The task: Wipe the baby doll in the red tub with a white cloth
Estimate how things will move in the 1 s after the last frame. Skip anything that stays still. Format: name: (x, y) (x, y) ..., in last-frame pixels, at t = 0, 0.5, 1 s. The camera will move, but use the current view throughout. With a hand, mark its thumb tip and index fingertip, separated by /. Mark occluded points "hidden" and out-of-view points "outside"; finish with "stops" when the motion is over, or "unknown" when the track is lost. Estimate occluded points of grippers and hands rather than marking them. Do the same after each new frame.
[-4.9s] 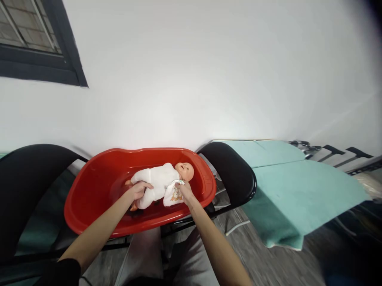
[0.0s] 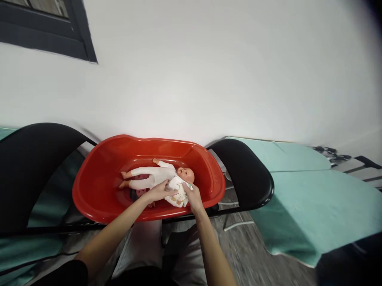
white patterned cloth: (178, 192) (197, 184) (198, 190)
left hand: (173, 190)/(172, 182) (178, 193)/(179, 184) (187, 181)/(188, 173)
right hand: (182, 183)/(181, 180) (198, 188)/(197, 185) (198, 191)/(198, 193)

